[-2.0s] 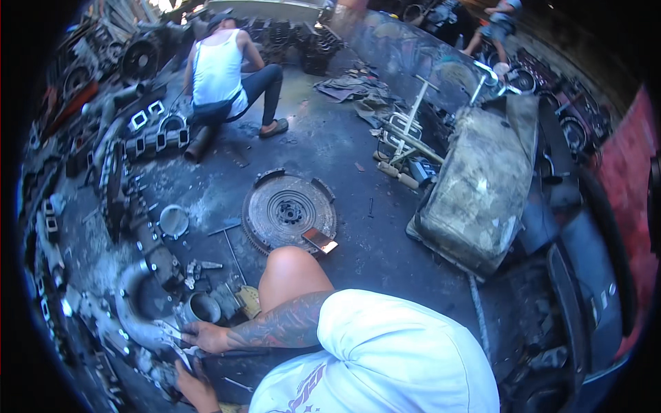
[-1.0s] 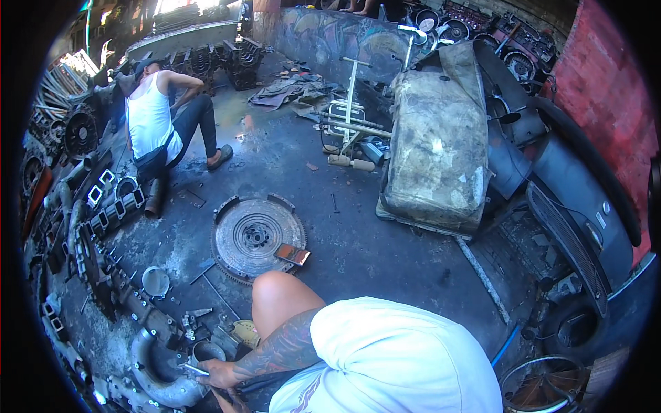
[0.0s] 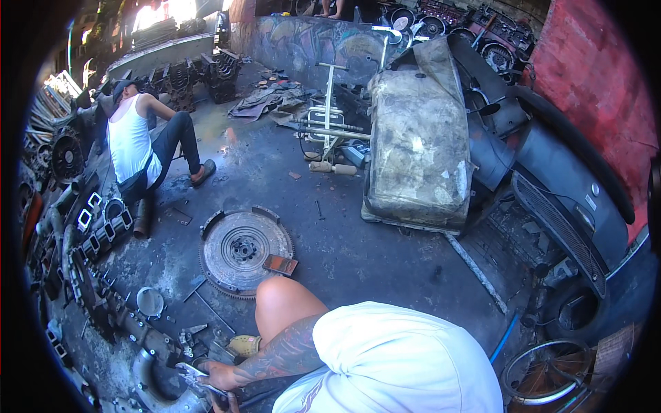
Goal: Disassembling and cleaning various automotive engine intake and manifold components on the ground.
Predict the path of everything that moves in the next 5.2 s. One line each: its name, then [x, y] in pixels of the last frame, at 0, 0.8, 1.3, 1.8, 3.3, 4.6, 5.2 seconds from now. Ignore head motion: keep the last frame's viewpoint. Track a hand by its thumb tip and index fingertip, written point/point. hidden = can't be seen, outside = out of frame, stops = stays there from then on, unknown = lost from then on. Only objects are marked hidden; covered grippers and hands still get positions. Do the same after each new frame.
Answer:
silver locking pliers: [196, 379] [202, 384] [214, 393] outside outside stops
left hand: [235, 398]/[216, 386] [233, 407]/[216, 395] [239, 411]/[223, 394] outside outside outside outside
right hand: [198, 380]/[198, 376] [199, 382]/[199, 380] [222, 389]/[222, 388] outside outside stops

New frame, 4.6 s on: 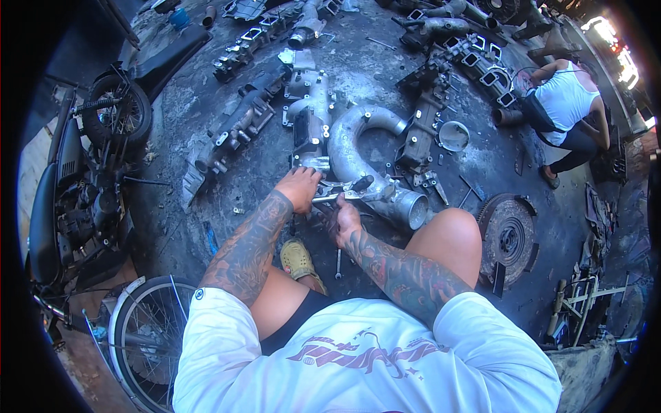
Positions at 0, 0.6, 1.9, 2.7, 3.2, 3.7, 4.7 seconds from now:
silver locking pliers: [333, 192] [334, 190] [340, 191] [337, 191] [345, 194] [342, 200] [305, 200]
small black pipe fitting: [362, 184] [362, 184] [362, 184] [362, 184] [341, 161] [373, 176] [343, 156]
left hand: [305, 207]/[317, 175] [309, 202]/[312, 179] [316, 201]/[315, 194] [305, 207]/[301, 200] [342, 166]/[340, 157] [377, 178]/[367, 176] [343, 153]/[339, 154]
right hand: [343, 192]/[325, 194] [342, 193]/[328, 194] [345, 184]/[326, 191] [325, 182]/[308, 189] [335, 189]/[317, 190] [310, 240]/[297, 241] [288, 212]/[287, 223]

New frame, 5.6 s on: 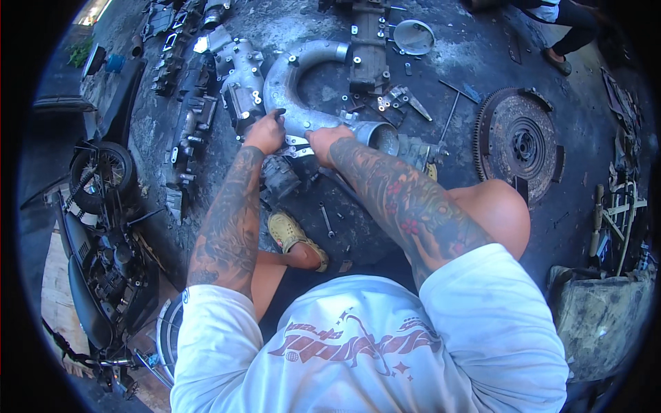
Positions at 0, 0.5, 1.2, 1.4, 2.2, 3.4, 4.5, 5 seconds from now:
silver locking pliers: [297, 147] [280, 125] [310, 143] [309, 162] [311, 165] [291, 160] [235, 158] [238, 173]
small black pipe fitting: [279, 116] [276, 122] [272, 134] [287, 136] [298, 133] [291, 139] [275, 147] [298, 150]
left hand: [282, 117]/[283, 111] [287, 120]/[266, 121] [280, 143]/[271, 121] [288, 144]/[284, 120] [300, 147]/[303, 123] [292, 147]/[299, 130] [277, 157]/[281, 141] [292, 158]/[297, 146]
right hand: [324, 151]/[315, 139] [284, 116]/[282, 116] [322, 162]/[330, 144] [310, 188]/[314, 175] [298, 185]/[305, 180] [245, 176]/[240, 178] [245, 169]/[240, 174] [243, 182]/[239, 187]

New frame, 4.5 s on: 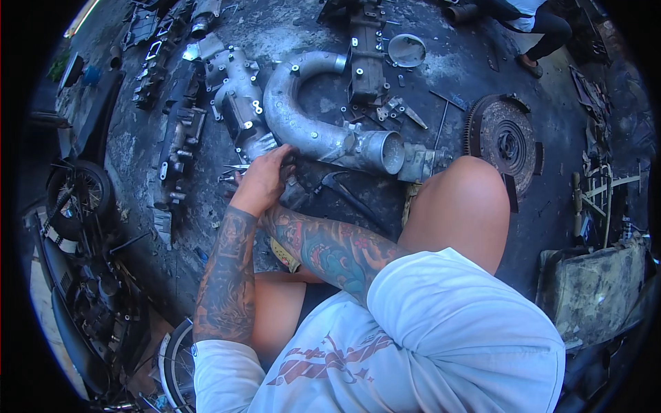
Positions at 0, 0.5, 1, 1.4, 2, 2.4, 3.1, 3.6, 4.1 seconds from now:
silver locking pliers: [238, 171] [241, 188] [293, 204] [329, 178] [344, 154] [338, 116] [271, 159] [266, 181] [271, 165]
small black pipe fitting: [289, 158] [313, 161] [308, 159] [308, 153] [311, 139] hidden hidden hidden hidden
left hand: [293, 168]/[296, 151] [309, 168]/[312, 156] [312, 164]/[307, 155] [310, 149]/[301, 142] [320, 146]/[314, 133] [324, 151]/[320, 139] [327, 143]/[324, 133] [337, 140]/[331, 128] [319, 135]/[319, 137]
right hand: [249, 183]/[244, 189] [247, 197]/[243, 203] [253, 213]/[250, 221] [342, 213]/[351, 209] [371, 168]/[363, 148] [344, 100]/[332, 93] [261, 156]/[248, 148] [219, 184]/[239, 169] [296, 212]/[295, 213]

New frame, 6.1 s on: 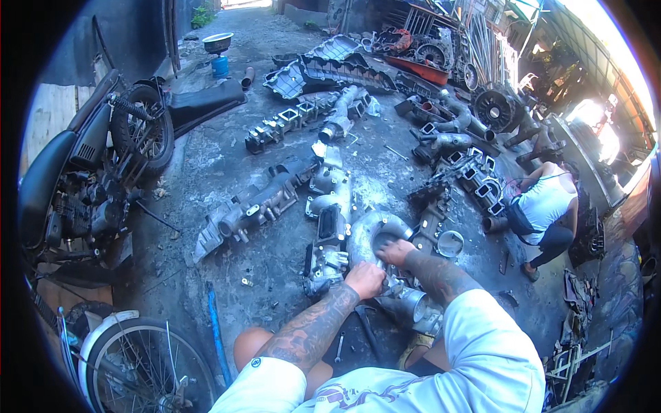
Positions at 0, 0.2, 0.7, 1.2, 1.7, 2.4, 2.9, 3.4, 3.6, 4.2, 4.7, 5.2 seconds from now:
silver locking pliers: [382, 262] [371, 251] [365, 273] [332, 273] [337, 285] [362, 287] [389, 292] [388, 269] [372, 270] [409, 270] [383, 296] [377, 294]
small black pipe fitting: hidden hidden hidden hidden [377, 284] [378, 280] [394, 271] [388, 277] [379, 282] [404, 257] [388, 276] [382, 275]
left hand: [377, 278]/[378, 277] [371, 276]/[369, 275] [362, 288]/[357, 284] [306, 257]/[289, 244] [328, 293]/[314, 277] [308, 268]/[302, 251] [320, 264]/[317, 249] [316, 263]/[315, 244] [318, 255]/[316, 245] [299, 271]/[301, 257] [312, 283]/[311, 265] [312, 275]/[312, 267]
right hand: [388, 261]/[382, 255] [372, 255]/[364, 247] [366, 250]/[374, 251] [340, 289]/[333, 277] [345, 295]/[349, 276] [341, 284]/[339, 286] [394, 307]/[394, 295] [399, 265]/[388, 265] [367, 254]/[365, 256] [411, 281]/[405, 275] [369, 306]/[370, 309] [362, 304]/[364, 306]

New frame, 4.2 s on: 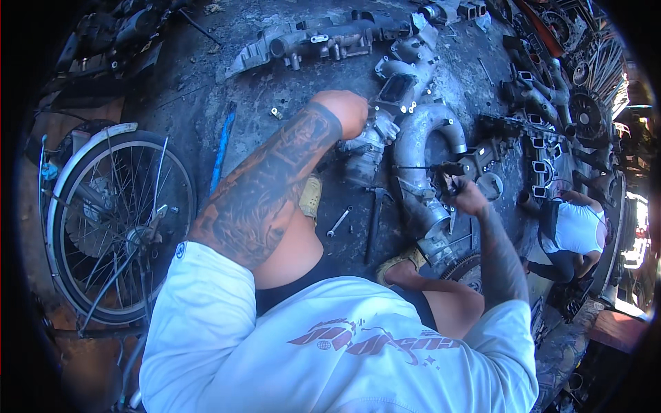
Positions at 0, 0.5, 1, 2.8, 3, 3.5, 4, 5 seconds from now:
silver locking pliers: [450, 184] [414, 193] [409, 188] [410, 182] [411, 189] [414, 203] [412, 197] [434, 196]
small black pipe fitting: [452, 168] [430, 177] [425, 172] [430, 174] [429, 169] hidden hidden hidden
left hand: [349, 119]/[357, 107] [355, 140]/[362, 120] [358, 132]/[361, 124] [424, 174]/[433, 165] [422, 185]/[426, 183] [436, 178]/[432, 179] [432, 173]/[432, 171] [435, 179]/[434, 174]
right hand: [445, 196]/[444, 186] [395, 196]/[394, 199] [388, 190]/[389, 192] [363, 173]/[365, 157] [356, 173]/[356, 161] [406, 212]/[412, 204] [407, 210]/[420, 200] [433, 203]/[453, 197]

